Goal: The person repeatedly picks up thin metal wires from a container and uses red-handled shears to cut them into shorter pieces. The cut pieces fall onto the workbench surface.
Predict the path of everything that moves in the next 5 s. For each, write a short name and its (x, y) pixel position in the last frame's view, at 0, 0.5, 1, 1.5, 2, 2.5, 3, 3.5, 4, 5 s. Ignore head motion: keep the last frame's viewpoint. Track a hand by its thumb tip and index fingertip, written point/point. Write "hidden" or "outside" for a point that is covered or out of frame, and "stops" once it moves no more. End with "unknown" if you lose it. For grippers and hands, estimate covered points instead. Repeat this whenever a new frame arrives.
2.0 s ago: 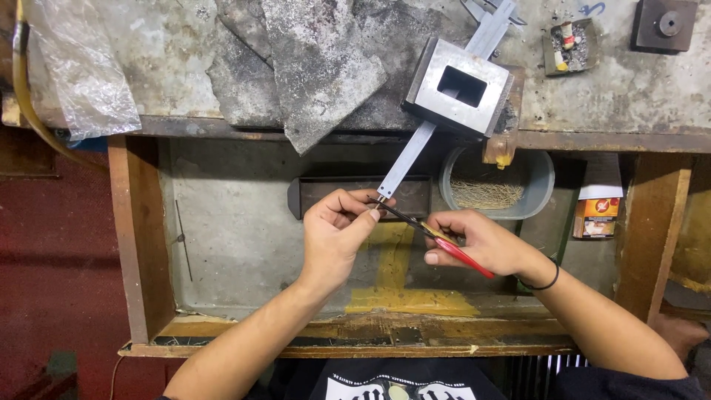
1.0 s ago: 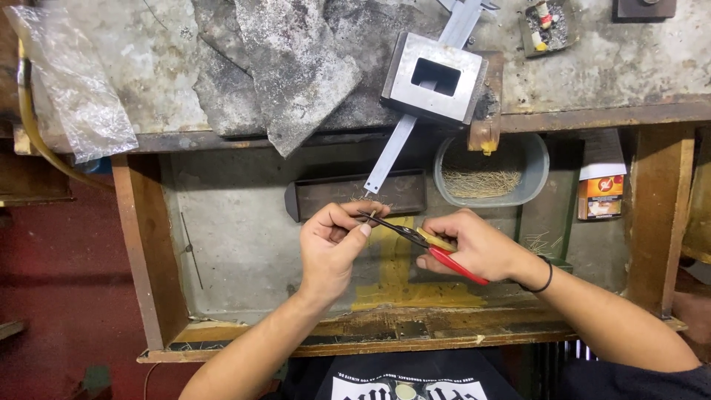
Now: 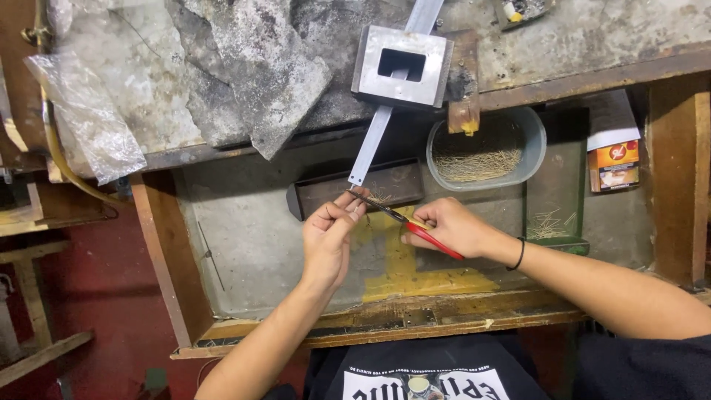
red and yellow handled shears: (408, 223) (408, 243) (413, 299) (411, 294) (417, 297) (419, 295) (418, 294) (418, 294) (419, 294) (428, 299)
small bunch of thin metal wires: (355, 207) (337, 222) hidden hidden hidden hidden hidden hidden hidden hidden
left hand: (359, 213)/(354, 217) (338, 231)/(332, 235) (565, 237)/(553, 233) (573, 195)/(570, 193) (452, 156)/(464, 147) (469, 158)/(475, 150) (471, 159)/(480, 148) (465, 164)/(467, 158) (494, 167)/(498, 161) (463, 173)/(473, 164)
right hand: (408, 242)/(429, 241) (420, 263)/(429, 256) (424, 296)/(430, 284) (430, 296)/(431, 282) (435, 300)/(437, 281) (440, 302)/(441, 279) (438, 300)/(441, 279) (438, 301)/(440, 279) (438, 301)/(441, 278) (451, 301)/(450, 273)

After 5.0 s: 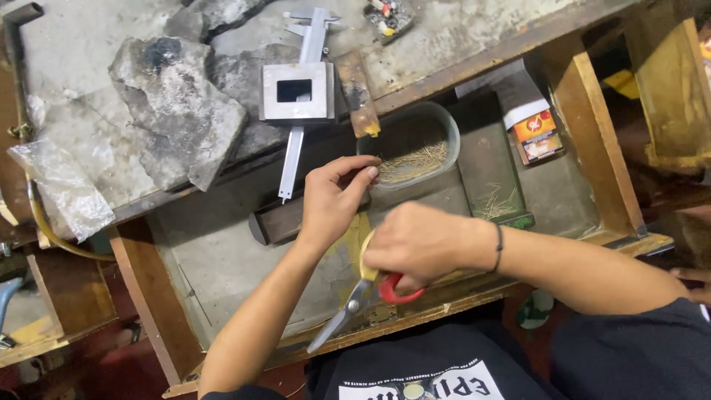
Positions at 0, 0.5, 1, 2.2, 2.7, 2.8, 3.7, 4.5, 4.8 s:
red and yellow handled shears: (364, 289) (436, 156) (404, 215) (322, 266) (325, 264) (326, 263) (340, 217) (354, 196) (353, 199)
small bunch of thin metal wires: (378, 167) (412, 154) (373, 188) (303, 235) (306, 233) (308, 233) (316, 236) (325, 233) (325, 235)
left hand: (371, 170)/(378, 160) (405, 154)/(408, 146) (373, 190)/(375, 178) (306, 235)/(308, 225) (308, 232)/(312, 222) (308, 234)/(311, 223) (317, 239)/(319, 230) (322, 243)/(328, 235) (322, 242)/(326, 237)
right hand: (387, 287)/(381, 261) (412, 176)/(431, 135) (367, 216)/(388, 195) (296, 237)/(311, 248) (301, 240)/(317, 243) (300, 242)/(316, 243) (317, 234)/(326, 224) (325, 224)/(338, 212) (325, 225)/(338, 213)

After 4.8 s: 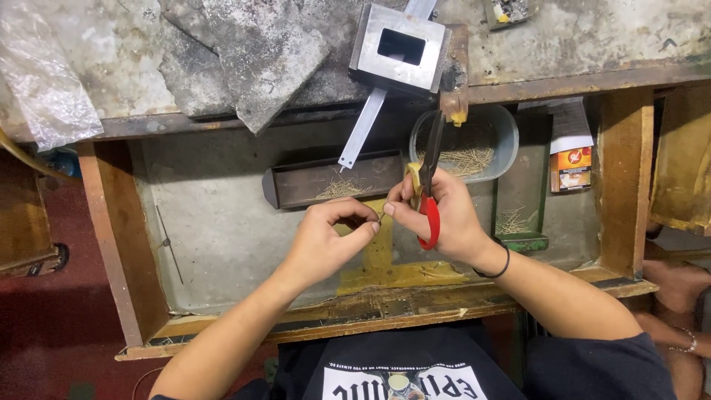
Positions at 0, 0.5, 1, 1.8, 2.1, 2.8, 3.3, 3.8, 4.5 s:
red and yellow handled shears: (425, 187) (421, 189) (421, 189) (433, 178) (421, 191) (428, 186) (412, 212) stops
small bunch of thin metal wires: (381, 218) (381, 219) (381, 223) (382, 213) (382, 219) (368, 214) (356, 206) stops
left hand: (375, 224)/(380, 220) (379, 223)/(382, 215) (372, 230)/(382, 216) (379, 225)/(380, 217) (382, 226)/(382, 220) (368, 215)/(363, 221) (357, 209)/(351, 213) stops
right hand: (384, 207)/(403, 198) (380, 212)/(398, 201) (382, 214)/(399, 201) (391, 200)/(409, 192) (383, 213)/(401, 204) (391, 210)/(408, 197) (410, 234)/(429, 220) (408, 239)/(427, 227) (410, 237)/(424, 225)

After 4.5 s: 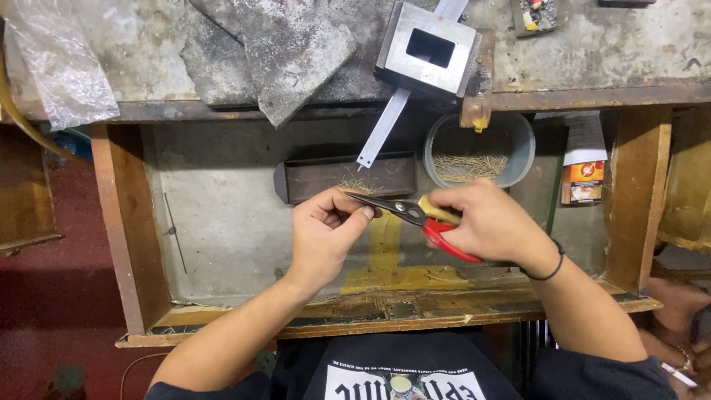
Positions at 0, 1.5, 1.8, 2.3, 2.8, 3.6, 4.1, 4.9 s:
red and yellow handled shears: (424, 218) (447, 187) (433, 195) (431, 190) (450, 180) (447, 184) (441, 189) (439, 189)
small bunch of thin metal wires: (372, 208) (403, 222) (401, 223) (394, 221) (363, 186) (361, 174) stops
left hand: (370, 210)/(367, 213) (399, 232)/(392, 229) (400, 228)/(397, 226) (394, 223)/(389, 227) (361, 191)/(355, 196) (363, 183)/(357, 185) stops
right hand: (421, 239)/(436, 227) (409, 211)/(423, 200) (401, 216)/(414, 207) (398, 214)/(411, 205) (411, 196)/(425, 190) (414, 193)/(426, 186) (411, 195)/(421, 189) (410, 197)/(420, 189)

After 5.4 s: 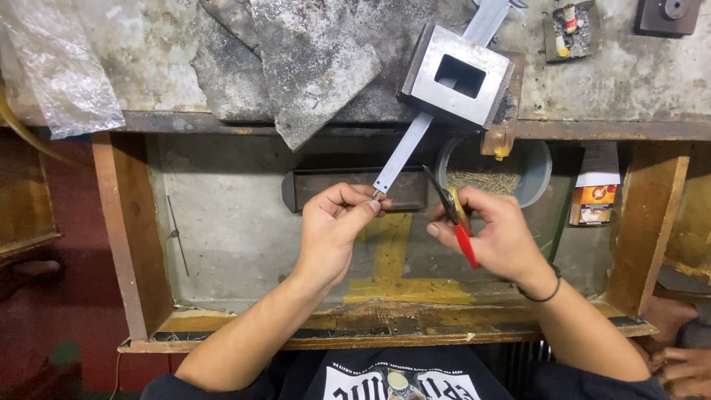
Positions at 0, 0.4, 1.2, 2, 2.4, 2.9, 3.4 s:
red and yellow handled shears: (454, 217) (458, 243) (440, 232) (434, 230) (434, 238) (434, 249) (431, 248)
small bunch of thin metal wires: (378, 197) (379, 198) (377, 199) (377, 200) (378, 205) (383, 217) (386, 218)
left hand: (378, 204)/(374, 205) (380, 205)/(374, 206) (380, 206)/(375, 204) (380, 206)/(376, 207) (381, 213)/(376, 213) (384, 222)/(378, 224) (386, 221)/(380, 232)
right hand: (429, 228)/(439, 219) (453, 268)/(470, 260) (434, 256)/(447, 248) (427, 256)/(446, 251) (427, 263)/(452, 261) (431, 269)/(450, 268) (422, 265)/(456, 269)

